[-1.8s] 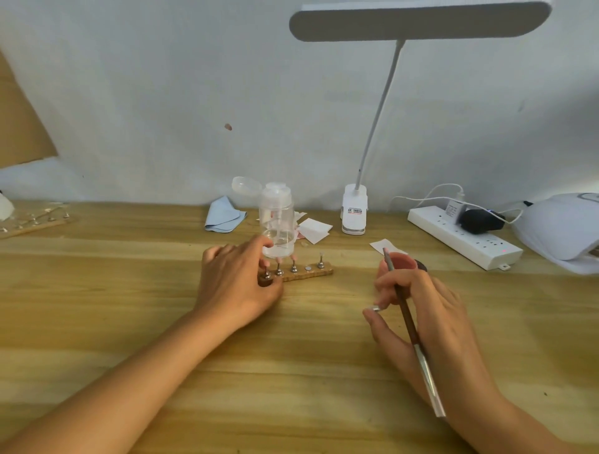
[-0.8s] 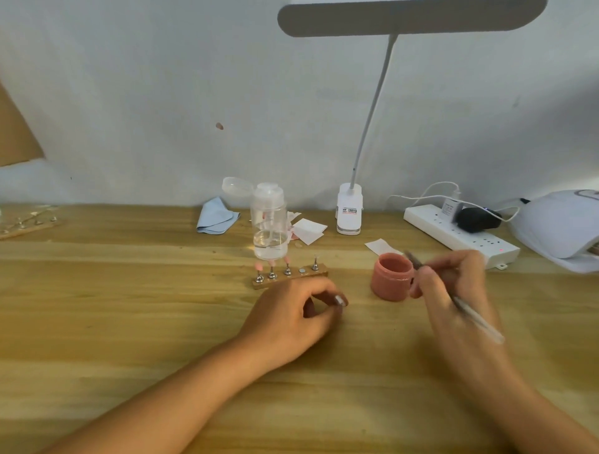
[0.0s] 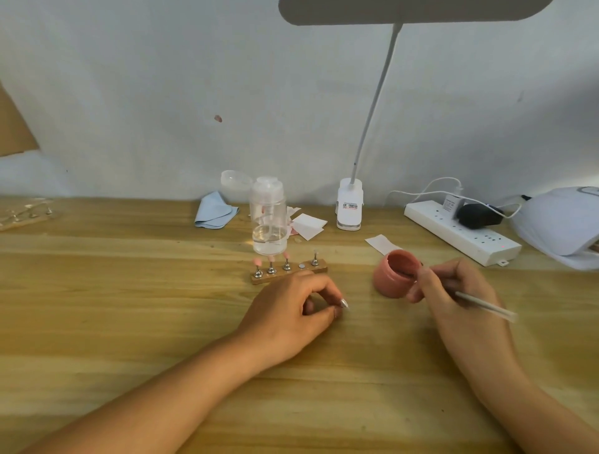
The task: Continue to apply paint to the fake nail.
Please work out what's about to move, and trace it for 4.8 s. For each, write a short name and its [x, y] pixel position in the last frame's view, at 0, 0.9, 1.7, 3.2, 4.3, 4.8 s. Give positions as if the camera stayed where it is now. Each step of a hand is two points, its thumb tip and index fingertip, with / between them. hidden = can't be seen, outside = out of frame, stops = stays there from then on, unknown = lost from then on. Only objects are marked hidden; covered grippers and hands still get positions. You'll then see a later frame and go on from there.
nail art brush with brown and silver handle: [457, 294] [432, 326] [445, 321] [435, 321] hidden [436, 336]
fake nail on metal peg: [343, 303] [341, 307] [341, 307] [341, 307] [365, 307] [379, 301]
left hand: [340, 312]/[342, 309] [338, 312]/[344, 308] [338, 312]/[343, 311] [340, 313]/[344, 313] [356, 308]/[366, 302] [303, 275]/[280, 254]
right hand: [420, 267]/[421, 277] [368, 315]/[379, 318] [382, 313]/[397, 317] [377, 308]/[389, 315] unknown

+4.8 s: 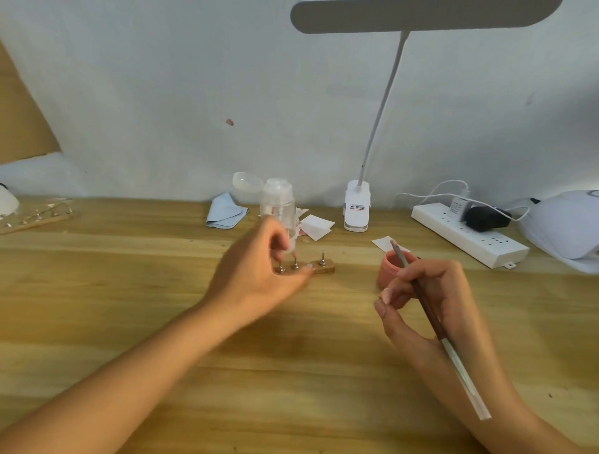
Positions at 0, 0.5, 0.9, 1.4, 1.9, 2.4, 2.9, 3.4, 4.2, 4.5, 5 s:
nail art brush with brown and silver handle: [440, 332] [426, 334] [424, 331] [411, 333] [455, 311] [439, 321] [452, 324] [437, 328] [444, 318] [435, 308] [428, 311]
wooden nail display stand with fake nails: [297, 270] [307, 280] [348, 305] [353, 308] [336, 297] stops
fake nail on metal peg: [385, 299] [380, 301] [382, 299] [375, 304] [354, 290] stops
fake nail on metal peg: [323, 258] [337, 270] [359, 285] [392, 309] [370, 292] stops
left hand: [312, 273]/[289, 253] [296, 289]/[293, 273] [331, 310]/[331, 294] [332, 311]/[333, 296] [322, 304]/[320, 288] [323, 306]/[320, 289] [323, 304]/[320, 289] stops
right hand: [381, 298]/[384, 274] [376, 305]/[381, 280] [379, 309]/[391, 288] [375, 313]/[381, 294] [409, 286]/[398, 284] [393, 298]/[393, 298] [400, 298]/[400, 305] [378, 300]/[390, 299] [399, 284]/[395, 286] [387, 289]/[395, 303] [379, 293]/[390, 302]

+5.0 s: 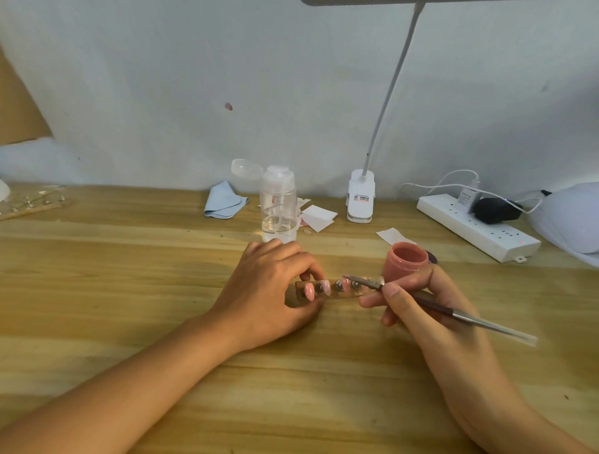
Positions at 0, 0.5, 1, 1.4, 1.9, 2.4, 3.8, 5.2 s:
nail art brush with brown and silver handle: [440, 308] [474, 317] [434, 313] [433, 313] [417, 318] [422, 309] [466, 284] [455, 312]
wooden nail display stand with fake nails: [339, 291] [339, 290] [353, 295] [302, 268] [293, 268] stops
fake nail on metal peg: [360, 287] [361, 283] [374, 294] [318, 258] [308, 258] stops
fake nail on metal peg: [377, 283] [377, 283] [398, 294] [402, 290] [389, 293] [390, 291] [351, 288] [352, 294]
left hand: [323, 295]/[322, 283] [325, 295]/[323, 283] [332, 300]/[333, 282] [288, 272]/[286, 259] [296, 270]/[293, 230] [374, 306]/[387, 279] [347, 294]/[357, 295] [348, 303]/[355, 301]
right hand: [387, 288]/[398, 298] [430, 262]/[412, 253] [389, 308]/[403, 280] [391, 303]/[405, 278] [379, 305]/[403, 282] [373, 301]/[400, 274] [430, 274]/[436, 272] [394, 297]/[401, 300]

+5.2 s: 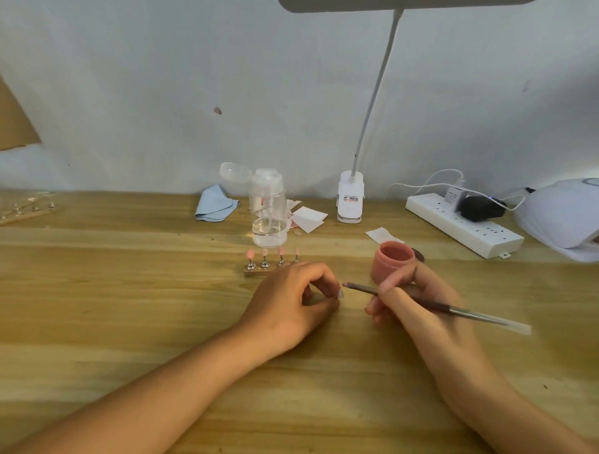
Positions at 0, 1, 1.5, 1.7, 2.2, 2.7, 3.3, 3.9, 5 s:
nail art brush with brown and silver handle: [437, 307] [460, 300] [456, 286] [452, 286] [462, 286] [430, 313] [432, 315] [475, 287] [440, 313]
right hand: [380, 294]/[386, 297] [402, 267]/[405, 261] [419, 274]/[423, 269] [415, 272]/[418, 269] [427, 270]/[419, 260] [370, 292]/[382, 302] [373, 294]/[386, 302] [432, 266]/[430, 264] [377, 293]/[383, 299]

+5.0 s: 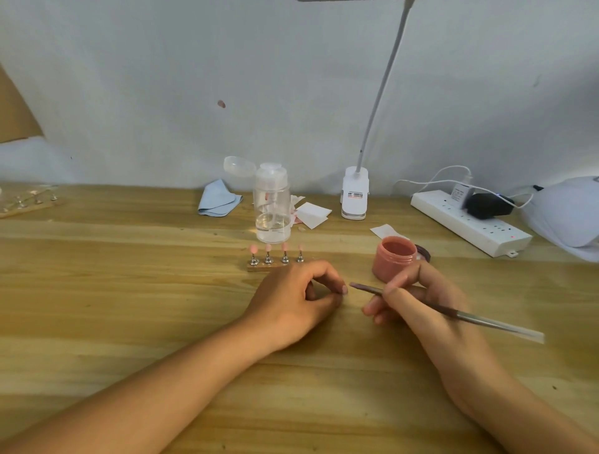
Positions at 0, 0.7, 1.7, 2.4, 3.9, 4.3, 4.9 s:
nail art brush with brown and silver handle: [447, 312] [439, 314] [447, 306] [440, 301] [460, 292] [447, 315] [439, 321]
right hand: [383, 291]/[390, 297] [380, 289]/[393, 299] [381, 285]/[391, 286] [382, 280]/[396, 296] [422, 269]/[423, 265] [383, 287]/[386, 288] [371, 299]/[382, 300]

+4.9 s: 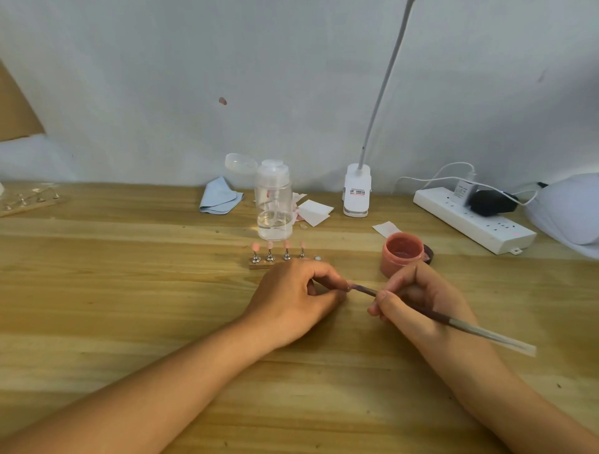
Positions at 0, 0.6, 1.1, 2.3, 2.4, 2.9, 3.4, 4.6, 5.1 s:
nail art brush with brown and silver handle: [443, 318] [447, 318] [451, 315] stops
right hand: [373, 296]/[384, 298] [377, 297]/[388, 297] [380, 294]/[391, 297] [383, 287]/[395, 296] stops

